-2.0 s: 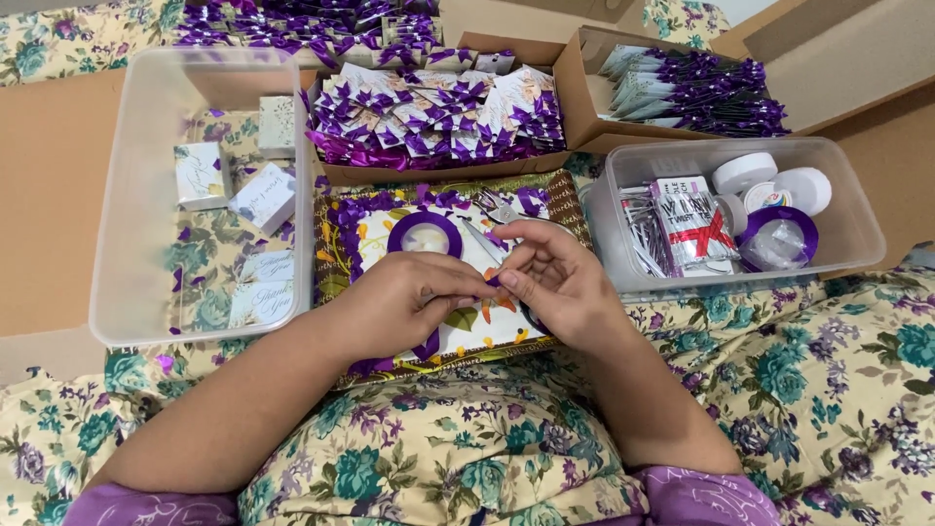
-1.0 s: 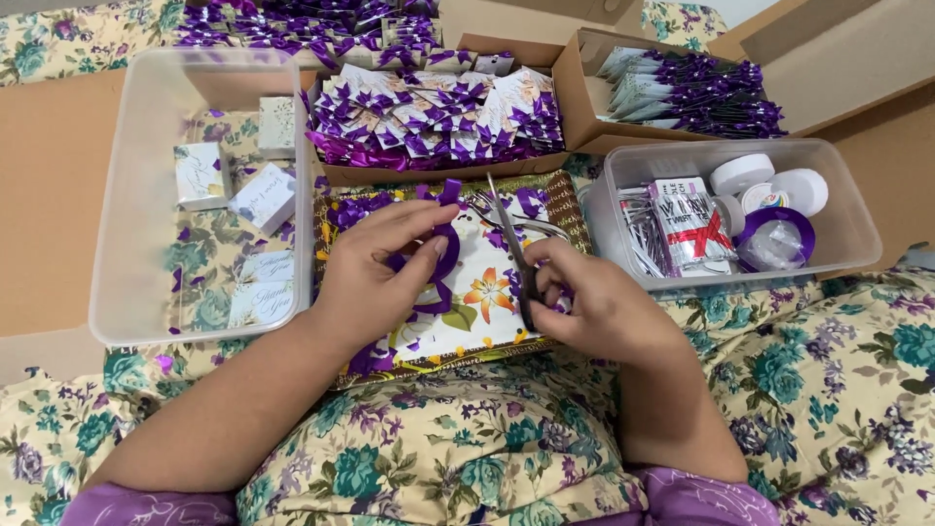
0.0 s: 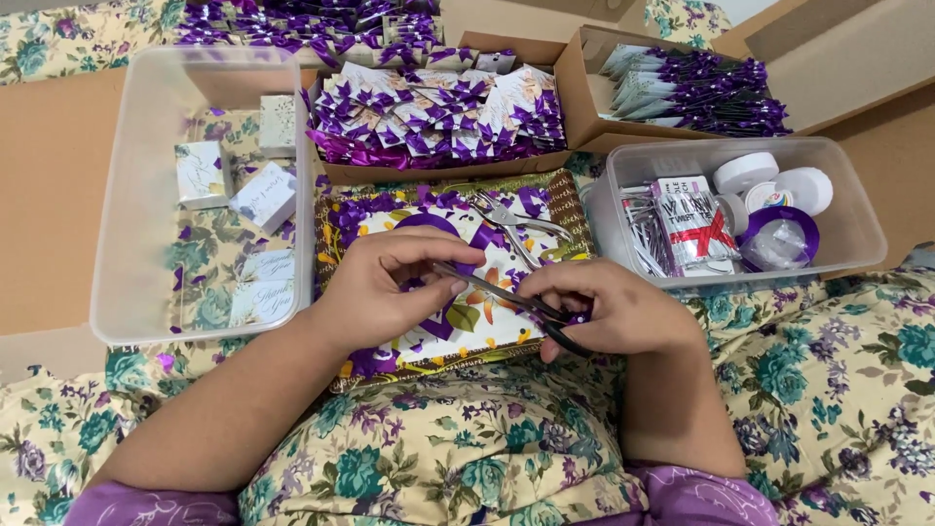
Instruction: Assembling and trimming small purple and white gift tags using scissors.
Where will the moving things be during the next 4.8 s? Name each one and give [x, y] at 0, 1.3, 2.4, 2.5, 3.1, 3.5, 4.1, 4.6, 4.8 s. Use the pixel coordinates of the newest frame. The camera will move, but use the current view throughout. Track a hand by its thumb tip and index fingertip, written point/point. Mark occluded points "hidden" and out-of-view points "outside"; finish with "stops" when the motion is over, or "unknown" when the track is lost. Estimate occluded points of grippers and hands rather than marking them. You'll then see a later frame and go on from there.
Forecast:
black-handled scissors: [514, 298] [507, 313] [472, 317] [484, 321] [544, 241] [533, 247] [536, 239] stops
short purple ribbon piece: [462, 272] [471, 291] [454, 238] [459, 243] [485, 271] [475, 287] [465, 281] [470, 291] [470, 290]
left hand: [456, 286]/[475, 260] [459, 316]/[479, 283] [422, 243]/[462, 215] [389, 220]/[460, 208] [461, 279]/[493, 249] [460, 284]/[464, 254] [466, 295]/[472, 265] [467, 302]/[478, 284] [470, 296]/[482, 282]
right hand: [543, 364]/[518, 302] [534, 378]/[496, 310] [475, 379]/[471, 307] [486, 377]/[484, 302] [491, 286]/[515, 249] [492, 293]/[501, 258] [490, 293]/[507, 262] stops

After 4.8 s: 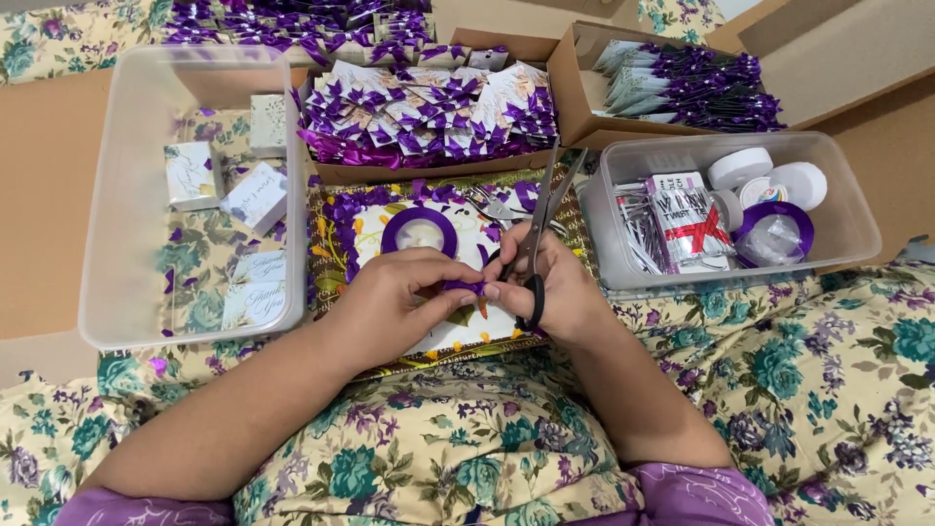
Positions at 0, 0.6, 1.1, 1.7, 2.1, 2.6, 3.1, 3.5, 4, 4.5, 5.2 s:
black-handled scissors: [535, 235] [544, 236] [549, 242] [491, 286] [490, 283] [489, 281] [511, 270] [501, 275] [475, 269] stops
short purple ribbon piece: [466, 288] [460, 277] [474, 281] [442, 276] [443, 269] [442, 268] [454, 260] [459, 261] [477, 287] [486, 292] [477, 302]
left hand: [466, 294]/[477, 280] [465, 289]/[469, 276] [457, 279]/[461, 275] [452, 277]/[453, 275] [444, 278]/[448, 275] [442, 278]/[446, 273] [442, 266]/[461, 255] [449, 264]/[453, 252] [462, 298]/[464, 294] [464, 307]/[469, 307] [459, 322]/[464, 305]
right hand: [487, 288]/[505, 256] [483, 287]/[507, 257] [494, 290]/[511, 261] [476, 329]/[497, 278] [485, 316]/[507, 279] [483, 309]/[508, 279] [495, 314]/[508, 275] [499, 319]/[518, 286] [507, 285]/[491, 269] [504, 278]/[491, 274] [499, 314]/[489, 309]

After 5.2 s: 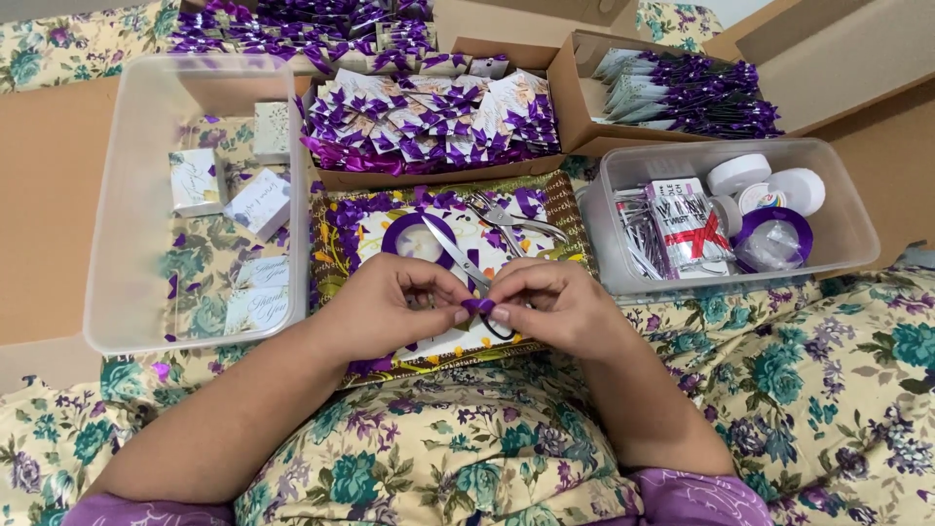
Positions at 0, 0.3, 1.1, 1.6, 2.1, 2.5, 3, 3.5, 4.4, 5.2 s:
short purple ribbon piece: [478, 305] [473, 290] [461, 280] [463, 280] [465, 281] [467, 280] [465, 285] stops
left hand: [459, 325]/[465, 309] [460, 306]/[464, 290] [458, 302]/[459, 279] [453, 298]/[455, 272] [459, 299]/[465, 268] [457, 292]/[461, 264] [456, 293]/[463, 268] [459, 293]/[466, 270] stops
right hand: [500, 317]/[489, 313] [486, 309]/[484, 292] [470, 302]/[478, 279] [478, 291]/[482, 271] [478, 287]/[480, 275] [470, 296]/[470, 267] [477, 291]/[478, 277] [478, 287]/[479, 276] [630, 251]/[626, 235] [639, 238]/[636, 217]

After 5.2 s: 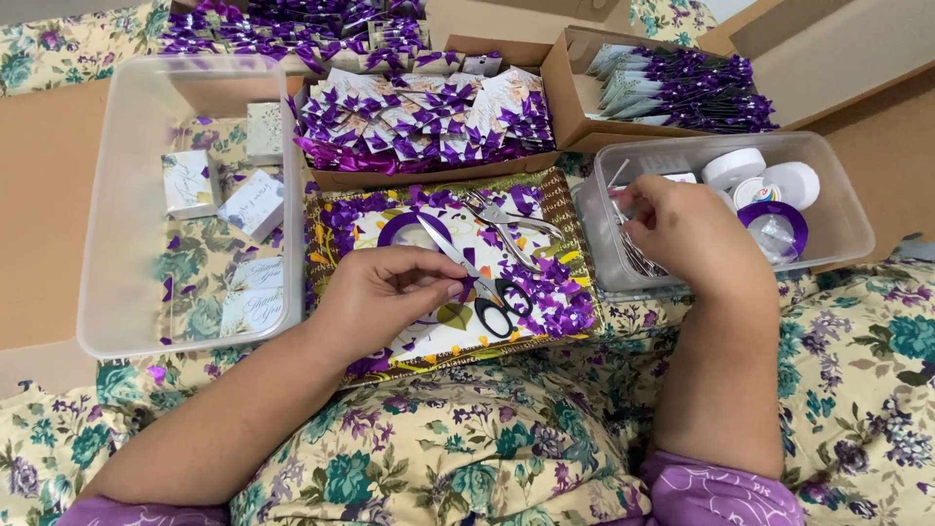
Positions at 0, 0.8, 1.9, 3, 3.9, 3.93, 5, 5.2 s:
silver twist tie: [619, 187] [506, 251] [454, 270] [474, 312] [468, 322] [468, 322] [461, 297] [457, 296]
left hand: [455, 294]/[461, 275] [450, 290]/[452, 268] [449, 290]/[449, 269] [452, 301]/[458, 284] [448, 299]/[452, 284] [448, 299]/[452, 284] [448, 292]/[445, 272] [444, 290]/[440, 270]
right hand: [635, 233]/[632, 212] [506, 272]/[503, 243] [459, 307]/[454, 258] [479, 290]/[473, 282] [475, 300]/[469, 291] [474, 300]/[467, 291] [464, 307]/[471, 274] [464, 309]/[465, 292]

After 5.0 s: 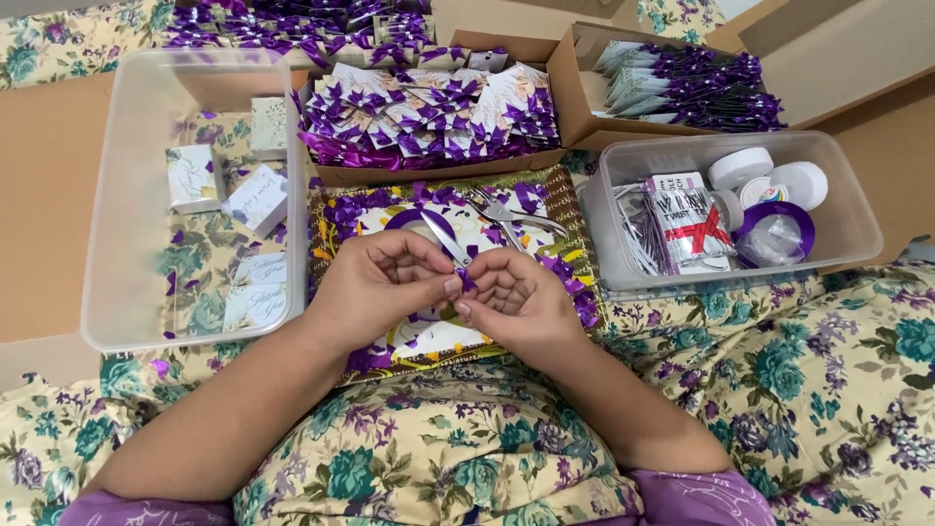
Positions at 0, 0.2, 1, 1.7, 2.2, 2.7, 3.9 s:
short purple ribbon piece: [465, 281] [463, 278] [463, 278] [456, 278] [449, 277] [457, 280] [446, 275]
left hand: [450, 290]/[447, 270] [446, 288]/[442, 267] [446, 289]/[446, 270] [449, 287]/[449, 263] [446, 285]/[446, 255] [447, 287]/[449, 256] [439, 279]/[433, 243]
right hand: [466, 305]/[473, 272] [465, 307]/[467, 290] [463, 300]/[466, 282] [465, 298]/[464, 290] [462, 306]/[460, 302] [477, 284]/[469, 283] [459, 319]/[456, 314]

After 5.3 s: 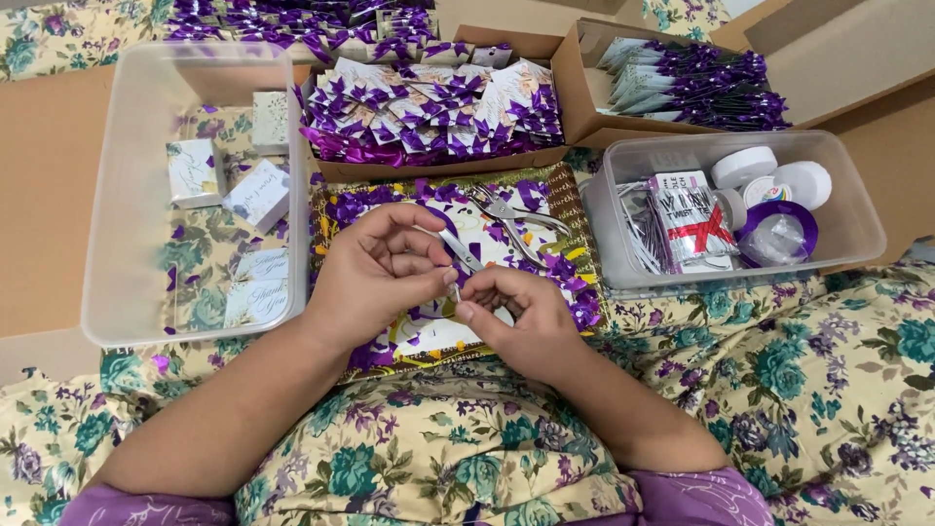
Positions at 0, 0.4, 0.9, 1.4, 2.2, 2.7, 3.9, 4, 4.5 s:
short purple ribbon piece: [459, 273] [451, 276] [442, 261] [472, 272] [475, 272] [472, 275] [472, 260] [473, 260] [476, 269]
silver twist tie: [456, 295] [456, 294] [448, 287] [469, 286] [475, 282] hidden [469, 279] [470, 294] [473, 282]
left hand: [446, 283]/[437, 228] [448, 281]/[440, 221] [439, 262]/[425, 206] [445, 253]/[458, 214] [457, 284]/[461, 271] [464, 291]/[467, 279] [451, 268]/[459, 264] [452, 265]/[458, 263] [455, 274]/[461, 271]
right hand: [465, 310]/[458, 303] [463, 300]/[459, 305] [458, 308]/[454, 312] [472, 290]/[471, 302] [481, 281]/[478, 273] [474, 286]/[476, 272] [471, 296]/[472, 294] [471, 295]/[467, 298] [476, 282]/[466, 283]

